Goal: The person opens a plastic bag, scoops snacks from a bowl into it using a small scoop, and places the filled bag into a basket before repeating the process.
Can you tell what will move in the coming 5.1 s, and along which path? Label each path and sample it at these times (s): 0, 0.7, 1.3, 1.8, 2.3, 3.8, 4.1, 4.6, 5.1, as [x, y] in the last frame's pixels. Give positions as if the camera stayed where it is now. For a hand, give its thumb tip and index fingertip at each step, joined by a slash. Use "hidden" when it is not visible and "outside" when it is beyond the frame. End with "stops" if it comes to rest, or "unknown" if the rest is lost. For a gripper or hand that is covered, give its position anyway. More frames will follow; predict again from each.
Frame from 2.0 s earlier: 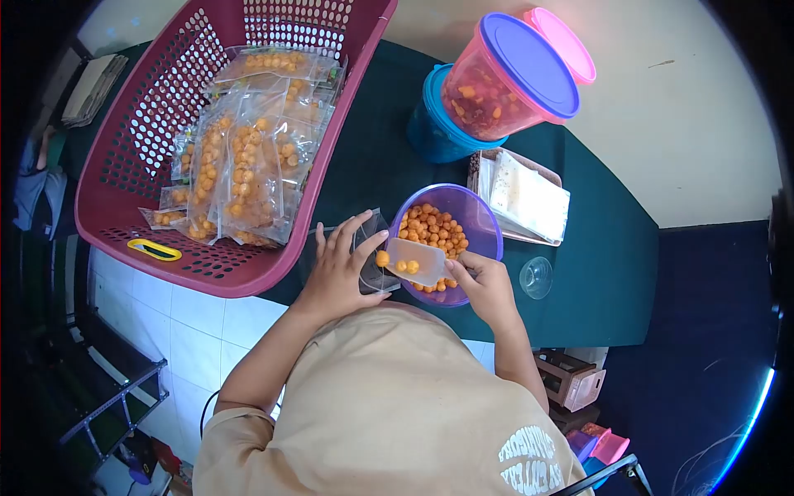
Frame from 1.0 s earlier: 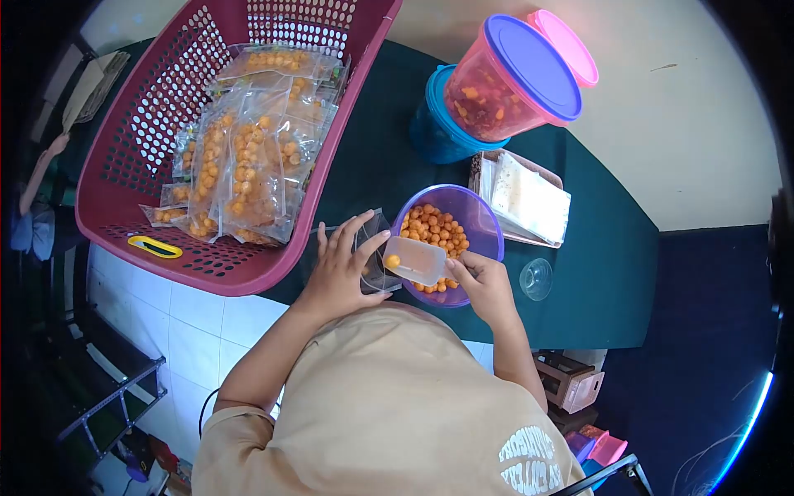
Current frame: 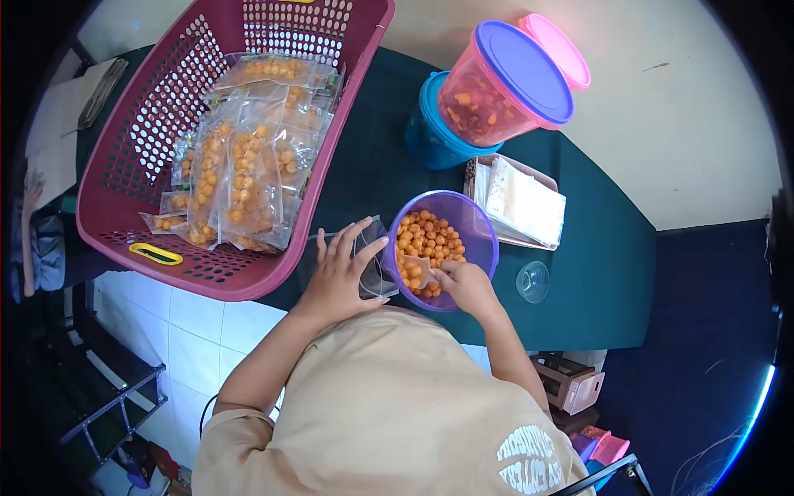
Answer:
small translucent scoop: [419, 273] [451, 253] [428, 265] [425, 264] [421, 268] [418, 271] [417, 270] [417, 269] [454, 243]
right hand: [433, 273]/[447, 280] [477, 258]/[472, 275] [456, 265]/[459, 284] [450, 269]/[461, 287] [446, 272]/[461, 288] [443, 274]/[457, 289] [443, 276]/[457, 289] [442, 278]/[456, 289] [476, 263]/[480, 277]

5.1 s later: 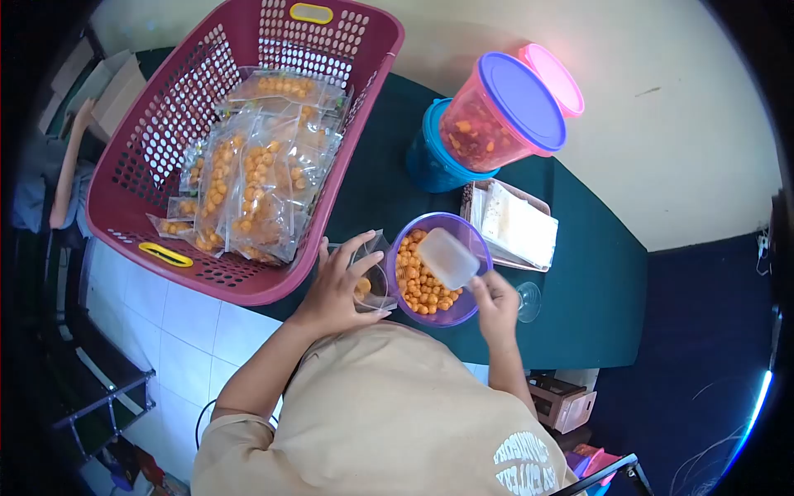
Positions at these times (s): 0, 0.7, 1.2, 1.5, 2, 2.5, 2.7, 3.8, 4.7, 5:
clear plastic zip bag: [370, 275] [421, 267] [444, 260] [385, 284] [373, 280] [374, 281] [381, 292] [361, 282] [370, 299] [354, 292]
small translucent scoop: [452, 262] [496, 277] [451, 256] [432, 272] [420, 272] [453, 275] [435, 284] [546, 299] [542, 311] [540, 316]
round purple lid: [522, 100] [522, 100] [522, 100] [522, 100] [522, 100] [522, 100] [522, 100] [522, 100] [525, 99] [484, 237]
left hand: [382, 314]/[383, 256] [385, 209]/[394, 158] [433, 296]/[469, 229] [382, 315]/[398, 258] [370, 312]/[380, 254] [369, 317]/[377, 255] [379, 325]/[393, 265] [376, 313]/[347, 232] [383, 329]/[362, 255] [370, 322]/[337, 254]
right hand: [472, 280]/[476, 293] [504, 297]/[506, 301] [461, 268]/[460, 261] [441, 277]/[441, 272] [437, 273]/[439, 273] [473, 274]/[478, 280] [457, 280]/[468, 285] [552, 307]/[556, 309] [527, 145]/[537, 130] [475, 309]/[478, 302]

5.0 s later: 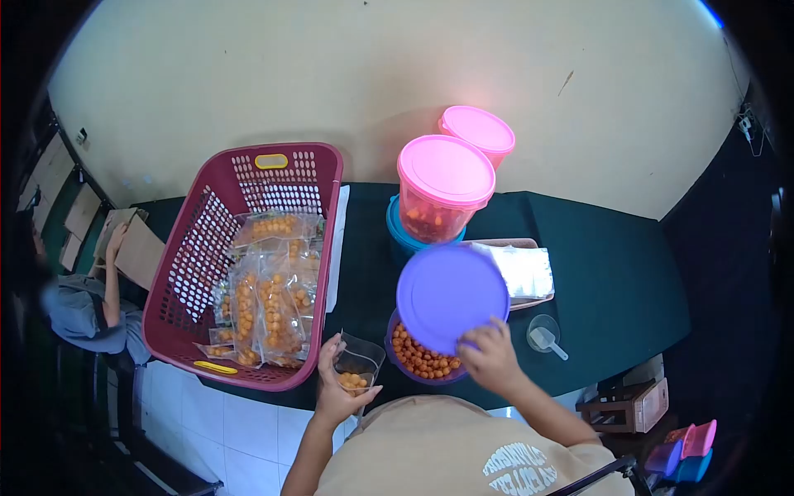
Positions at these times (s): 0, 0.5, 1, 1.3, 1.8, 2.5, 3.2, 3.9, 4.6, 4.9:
clear plastic zip bag: [357, 370] [376, 358] [371, 355] [367, 351] [377, 354] [404, 337] [411, 345] [413, 348] [424, 350] [430, 349]
round purple lid: [453, 298] [438, 334] stops
left hand: [379, 390]/[334, 345] [398, 381]/[362, 328] [392, 376]/[357, 326] [388, 375]/[348, 323] [388, 384]/[353, 327] [382, 370]/[356, 288] [366, 332]/[377, 330] [393, 340]/[390, 336] [419, 351]/[405, 352] [422, 349]/[406, 353]
right hand: [463, 357]/[461, 350] [431, 387]/[431, 377] [461, 389]/[443, 380] outside [353, 459]/[309, 420] [426, 320]/[430, 318] [439, 332]/[430, 325] [436, 338]/[432, 331] [427, 351]/[428, 336] [427, 350]/[431, 338]

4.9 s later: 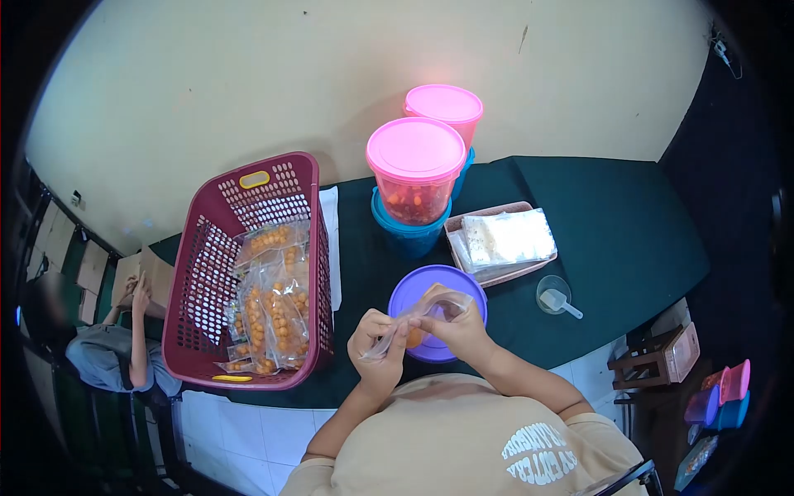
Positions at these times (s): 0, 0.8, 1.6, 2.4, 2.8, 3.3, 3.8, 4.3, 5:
clear plastic zip bag: [414, 325] [452, 323] [487, 282] [551, 347] [546, 354] [486, 356] [377, 394] [313, 413] [221, 314]
left hand: [406, 326]/[391, 332] [426, 346]/[413, 346] [509, 323]/[488, 305] [558, 353]/[546, 360] [545, 366]/[536, 373] [416, 382]/[427, 361] [361, 453]/[368, 414] [317, 455]/[317, 434] [228, 373]/[228, 343]
right hand: [411, 326]/[414, 314] [475, 280]/[472, 282] [503, 337]/[498, 321] [546, 346]/[546, 341] [555, 320]/[558, 313] [520, 377]/[494, 349] [428, 412]/[418, 390] [358, 448]/[358, 416] [255, 355]/[261, 312]

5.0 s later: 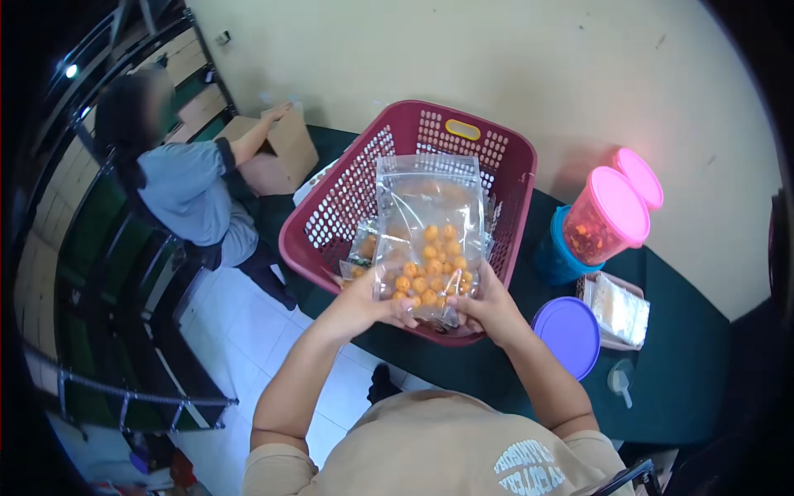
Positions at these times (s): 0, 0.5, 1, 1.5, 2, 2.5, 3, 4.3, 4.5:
clear plastic zip bag: [429, 238] [417, 220] [419, 214] [419, 214] [416, 237] [397, 249] [405, 255] [421, 235] [423, 240]
left hand: [413, 303]/[406, 269] [384, 244]/[397, 224] [370, 265]/[386, 228] [374, 257]/[385, 218] [371, 243]/[382, 235] [357, 229]/[356, 229] [374, 234]/[374, 212] [381, 262]/[389, 241] [379, 258]/[389, 235]
right hand: [447, 299]/[461, 259] [425, 265]/[443, 248] [415, 279]/[450, 247] [418, 277]/[440, 257] [445, 263]/[460, 256] [432, 276]/[438, 267] [433, 274]/[441, 260] [431, 267]/[446, 247] [415, 282]/[424, 265]

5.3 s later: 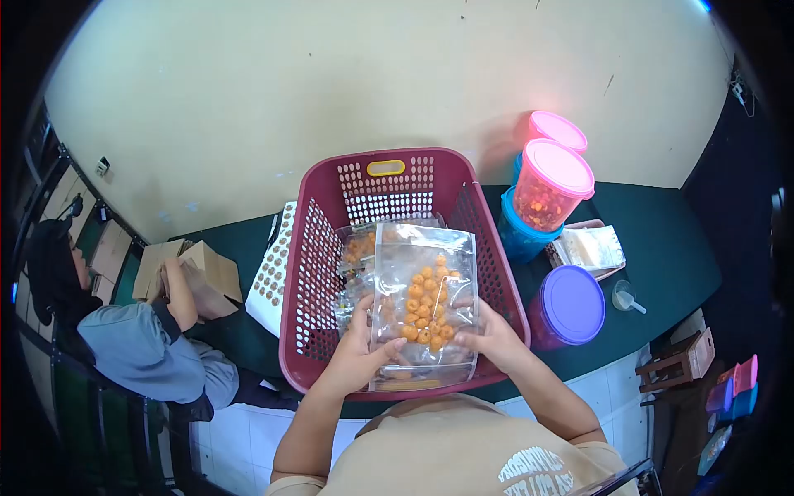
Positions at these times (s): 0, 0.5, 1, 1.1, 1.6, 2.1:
clear plastic zip bag: [424, 305] [432, 311] [427, 325] [428, 324] [424, 321] [418, 318]
left hand: [402, 344]/[382, 296] [409, 355]/[387, 297] [408, 344]/[380, 289] [409, 349]/[383, 295] [418, 357]/[382, 298] [402, 345]/[378, 292]
right hand: [452, 335]/[452, 309] [452, 336]/[462, 308] [445, 347]/[455, 298] [445, 348]/[455, 299] [445, 352]/[455, 299] [421, 381]/[414, 320]

